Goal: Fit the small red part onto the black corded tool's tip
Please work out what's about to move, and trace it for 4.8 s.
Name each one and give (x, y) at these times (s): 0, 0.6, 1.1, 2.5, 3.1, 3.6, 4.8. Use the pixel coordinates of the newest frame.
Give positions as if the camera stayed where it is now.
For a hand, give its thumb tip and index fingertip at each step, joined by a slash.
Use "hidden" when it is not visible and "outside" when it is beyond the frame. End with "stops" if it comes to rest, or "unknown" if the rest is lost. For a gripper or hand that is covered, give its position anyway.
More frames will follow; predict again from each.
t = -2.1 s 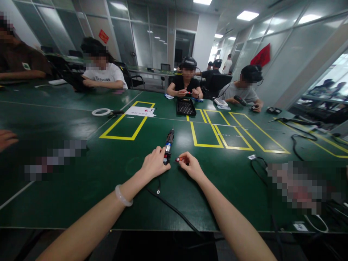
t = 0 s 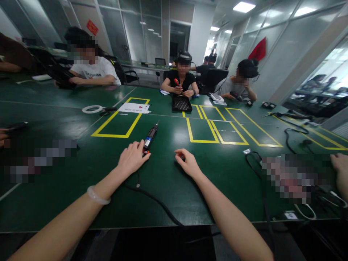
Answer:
black corded electric screwdriver: (148, 141) (113, 134) (111, 132) (112, 134) (112, 134) (114, 134) (169, 147)
small red part: (177, 154) hidden hidden (172, 158) (171, 157) (170, 159) (174, 157)
left hand: (150, 153)/(144, 141) (117, 143)/(110, 135) (114, 138)/(107, 139) (171, 160)/(171, 159) (143, 141)/(141, 135) (118, 146)/(112, 136) (173, 166)/(170, 149)

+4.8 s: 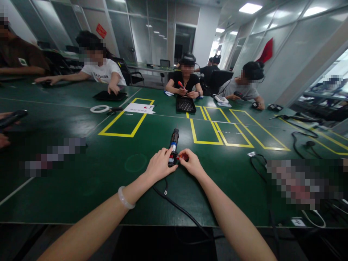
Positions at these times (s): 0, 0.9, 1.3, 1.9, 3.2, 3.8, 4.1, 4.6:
black corded electric screwdriver: (173, 146) (174, 146) (174, 146) (174, 146) (137, 136) (113, 132) stops
left hand: (176, 166)/(174, 149) (176, 160)/(173, 148) (176, 160)/(173, 147) (177, 160)/(174, 147) (140, 144)/(135, 137) (118, 141)/(111, 136) (116, 137)/(109, 137) (174, 160)/(175, 159)

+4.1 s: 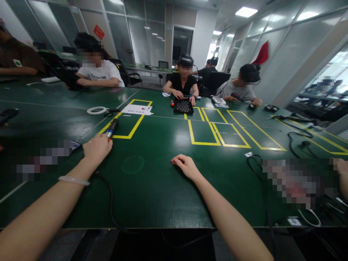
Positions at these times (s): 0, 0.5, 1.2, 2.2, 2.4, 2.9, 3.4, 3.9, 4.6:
black corded electric screwdriver: (109, 133) (109, 134) (109, 134) (109, 134) (109, 134) (113, 130) (114, 135) (153, 142) (170, 149)
left hand: (113, 139)/(106, 139) (171, 162)/(172, 161) (174, 166)/(175, 159) (171, 162)/(172, 160) (171, 162)/(172, 161) (122, 135)/(113, 128) (122, 145)/(113, 139) (157, 157)/(154, 145) (173, 168)/(171, 150)
right hand: (175, 160)/(172, 163) (174, 160)/(172, 157) (173, 160)/(173, 158) (173, 160)/(173, 159) stops

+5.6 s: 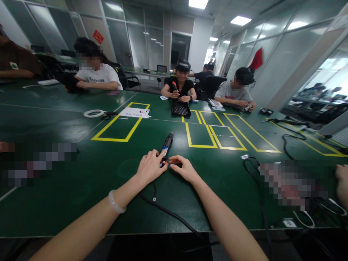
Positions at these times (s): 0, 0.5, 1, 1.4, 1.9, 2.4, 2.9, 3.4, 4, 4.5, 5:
black corded electric screwdriver: (165, 152) (132, 141) (107, 139) stops
left hand: (166, 163)/(166, 150) (136, 153)/(133, 142) (113, 147)/(107, 141) (115, 148)/(107, 146) (111, 144)/(103, 147) (170, 158)/(173, 158) (172, 167)/(174, 158) (170, 164)/(171, 161) (168, 162)/(170, 160) (169, 162)/(170, 163) (135, 140)/(135, 136)

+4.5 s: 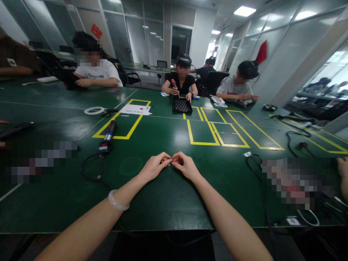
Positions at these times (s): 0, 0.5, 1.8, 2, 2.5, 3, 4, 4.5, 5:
black corded electric screwdriver: (109, 136) (109, 136) (162, 144) (173, 148) (173, 149) (169, 150) (169, 150) (169, 149) (143, 139)
left hand: (171, 160)/(172, 161) (136, 137)/(136, 134) (163, 160)/(160, 150) (174, 164)/(171, 154) (174, 165)/(173, 150) (171, 166)/(171, 151) (173, 166)/(172, 152) (169, 163)/(170, 151) (146, 150)/(143, 140)
right hand: (172, 163)/(172, 160) (174, 162)/(174, 159) (176, 160)/(176, 157) (178, 159)/(178, 156) (178, 161)/(177, 159) (173, 165)/(172, 162) (172, 164)/(172, 164) (173, 163)/(170, 159) (175, 161)/(172, 160)

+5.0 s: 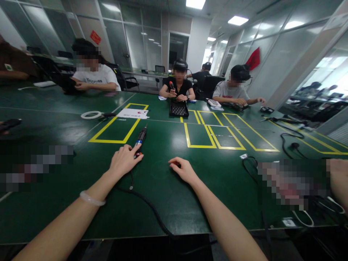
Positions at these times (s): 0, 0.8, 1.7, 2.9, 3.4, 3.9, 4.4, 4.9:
black corded electric screwdriver: (139, 144) (112, 139) (110, 141) (110, 141) (110, 141) (110, 141) (110, 141) (123, 142)
left hand: (142, 154)/(140, 144) (117, 149)/(110, 142) (130, 146)/(127, 147) (168, 165)/(171, 157) (167, 164)/(169, 162) (160, 157)/(163, 154) (116, 150)/(106, 148) (130, 154)/(122, 148)

